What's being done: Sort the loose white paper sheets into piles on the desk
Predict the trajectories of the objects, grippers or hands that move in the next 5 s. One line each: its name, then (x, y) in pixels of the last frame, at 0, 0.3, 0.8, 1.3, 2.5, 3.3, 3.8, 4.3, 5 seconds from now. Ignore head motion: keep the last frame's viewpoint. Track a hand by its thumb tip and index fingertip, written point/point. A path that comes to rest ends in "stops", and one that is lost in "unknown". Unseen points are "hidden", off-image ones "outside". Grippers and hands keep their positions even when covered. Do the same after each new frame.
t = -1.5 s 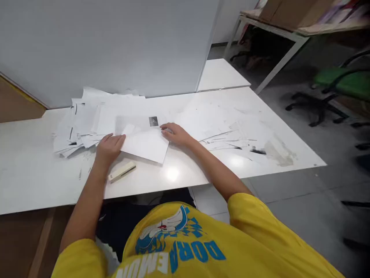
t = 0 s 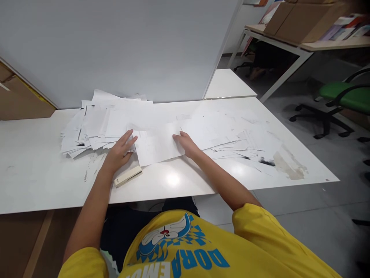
bundle of white paper sheets: (157, 144) (155, 141) (144, 128) (142, 135) (144, 144) (165, 158) (161, 163) (165, 151) (205, 126)
bundle of white paper sheets: hidden hidden hidden hidden (131, 122) (131, 122) (131, 122) (131, 122) (141, 126)
cream stapler: (128, 176) (128, 176) (128, 176) (128, 176) (128, 176) (131, 175) (133, 173) (135, 171) (129, 174)
left hand: (129, 149)/(137, 137) (126, 150)/(141, 144) (122, 144)/(123, 140) (125, 147)/(112, 137) (122, 150)/(117, 144) (140, 152)/(141, 144) (143, 154)/(147, 144) (142, 150)/(147, 142) (134, 142)/(135, 140)

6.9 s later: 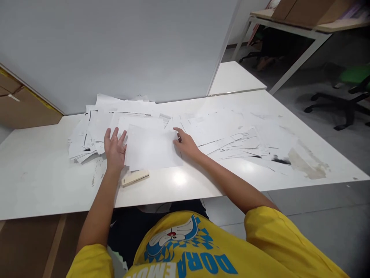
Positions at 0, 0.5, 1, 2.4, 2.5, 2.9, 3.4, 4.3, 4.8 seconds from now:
bundle of white paper sheets: (152, 148) (153, 142) (151, 138) (171, 161) (172, 161) (173, 161) (173, 161) (172, 163) (183, 141)
cream stapler: (135, 178) (135, 178) (135, 178) (138, 172) (139, 172) (141, 173) (142, 172) (141, 173) (139, 175)
left hand: (118, 135)/(111, 126) (134, 140)/(130, 135) (128, 142)/(123, 137) (136, 153)/(139, 144) (138, 152)/(140, 144) (143, 151)/(145, 146) (144, 153)/(147, 147) (141, 155)/(147, 146) (138, 150)/(143, 145)
right hand: (175, 141)/(172, 129) (175, 133)/(176, 122) (168, 140)/(167, 136) (182, 153)/(176, 146) (182, 152)/(177, 146) (184, 153)/(176, 146) (185, 153)/(177, 146) (184, 152)/(175, 145) (203, 135)/(195, 124)

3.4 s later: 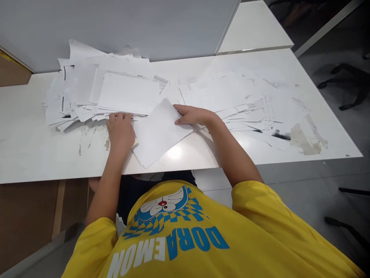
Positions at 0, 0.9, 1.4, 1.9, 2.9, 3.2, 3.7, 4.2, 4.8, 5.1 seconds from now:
bundle of white paper sheets: (160, 131) (158, 133) (173, 106) (206, 93) (208, 88) stops
bundle of white paper sheets: (129, 93) (129, 93) (129, 93) (129, 93) (137, 102) (137, 99) (137, 98) (154, 116) (163, 129) (166, 123)
cream stapler: (129, 144) (129, 145) (126, 147) (121, 151) (121, 151) (121, 151) (121, 151) (121, 151) (128, 146) (129, 144)
left hand: (131, 124)/(135, 117) (127, 126)/(135, 116) (123, 119)/(129, 115) (123, 113)/(129, 110) (113, 106)/(107, 100) (120, 109)/(108, 91) (119, 106)/(108, 91) (105, 110)/(106, 102) (120, 136)/(128, 124) (121, 134)/(128, 124)
right hand: (177, 125)/(169, 117) (177, 124)/(167, 116) (199, 103)/(192, 90) (227, 95)/(234, 76) (159, 118)/(155, 110) (157, 121)/(153, 110) (157, 104)/(155, 100) (174, 115)/(174, 111) (178, 125)/(176, 122) (182, 120)/(178, 117)

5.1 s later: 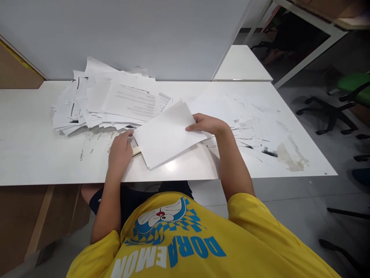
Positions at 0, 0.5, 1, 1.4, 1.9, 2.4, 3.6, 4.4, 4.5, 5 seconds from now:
bundle of white paper sheets: (169, 134) (166, 139) (167, 140) (166, 140) (168, 136) (171, 133) (165, 140) (164, 142) (171, 133) (206, 111)
left hand: (126, 141)/(134, 132) (127, 139)/(132, 130) (127, 139)/(133, 130) (127, 139)/(133, 130) (127, 139)/(133, 131) (128, 139)/(134, 131) (130, 142)/(138, 131) (133, 139)/(136, 129) (132, 139)/(135, 129) (141, 144)/(143, 134)
right hand: (184, 132)/(181, 129) (182, 138)/(181, 134) (184, 137)/(184, 135) (180, 138)/(181, 136) (183, 136)/(186, 133) (184, 132)/(184, 129) (175, 138)/(174, 136) (178, 137)/(177, 135) (186, 130)/(185, 128) (222, 109)/(227, 102)

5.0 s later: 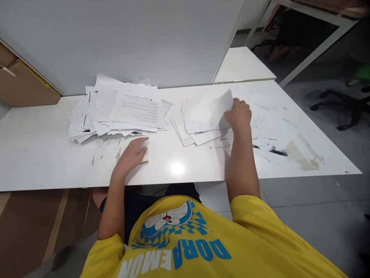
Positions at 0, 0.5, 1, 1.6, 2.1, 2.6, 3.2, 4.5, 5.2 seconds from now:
bundle of text-printed sheets: (138, 110) (141, 115) (144, 118) (146, 120) (149, 121) (147, 119) (147, 129) (169, 142) (170, 145)
left hand: (146, 148)/(148, 139) (132, 128)/(128, 118) (130, 131)/(131, 121) (131, 130)/(130, 119) (130, 123)/(126, 117) (135, 127)/(136, 122) (120, 129)/(123, 122) (128, 150)/(132, 137) (128, 149)/(132, 137)
right hand: (224, 111)/(229, 103) (187, 116)/(189, 101) (170, 133)/(168, 122) (169, 135)/(167, 124) (169, 136)/(167, 124) (170, 134)/(168, 117) (170, 125)/(170, 121) (184, 134)/(180, 132) (185, 137)/(181, 134)

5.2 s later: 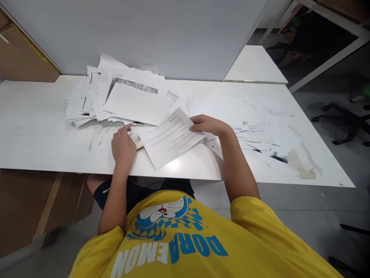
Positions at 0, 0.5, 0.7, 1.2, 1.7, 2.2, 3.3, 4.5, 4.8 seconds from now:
bundle of text-printed sheets: (172, 138) (168, 140) (168, 140) (167, 140) (192, 116) (207, 116) (210, 115) stops
bundle of white paper sheets: (137, 104) (137, 104) (137, 104) (137, 104) (137, 104) (140, 105) (148, 120) (145, 126) (145, 127)
cream stapler: (136, 145) (137, 145) (138, 145) (136, 146) (134, 149) (130, 152) stops
left hand: (127, 137)/(133, 126) (129, 138)/(137, 128) (132, 139)/(139, 128) (133, 140)/(142, 133) (136, 139)/(145, 135) (122, 108)/(108, 102) (96, 101)/(104, 106) (109, 113)/(115, 116) (117, 111)/(117, 114)
right hand: (188, 131)/(183, 129) (186, 133)/(180, 130) (185, 132)/(180, 131) (184, 131)/(180, 130) (214, 113)/(213, 113) (229, 103)/(235, 93) (175, 116)/(172, 115) (164, 130)/(164, 124) (168, 134)/(165, 129)

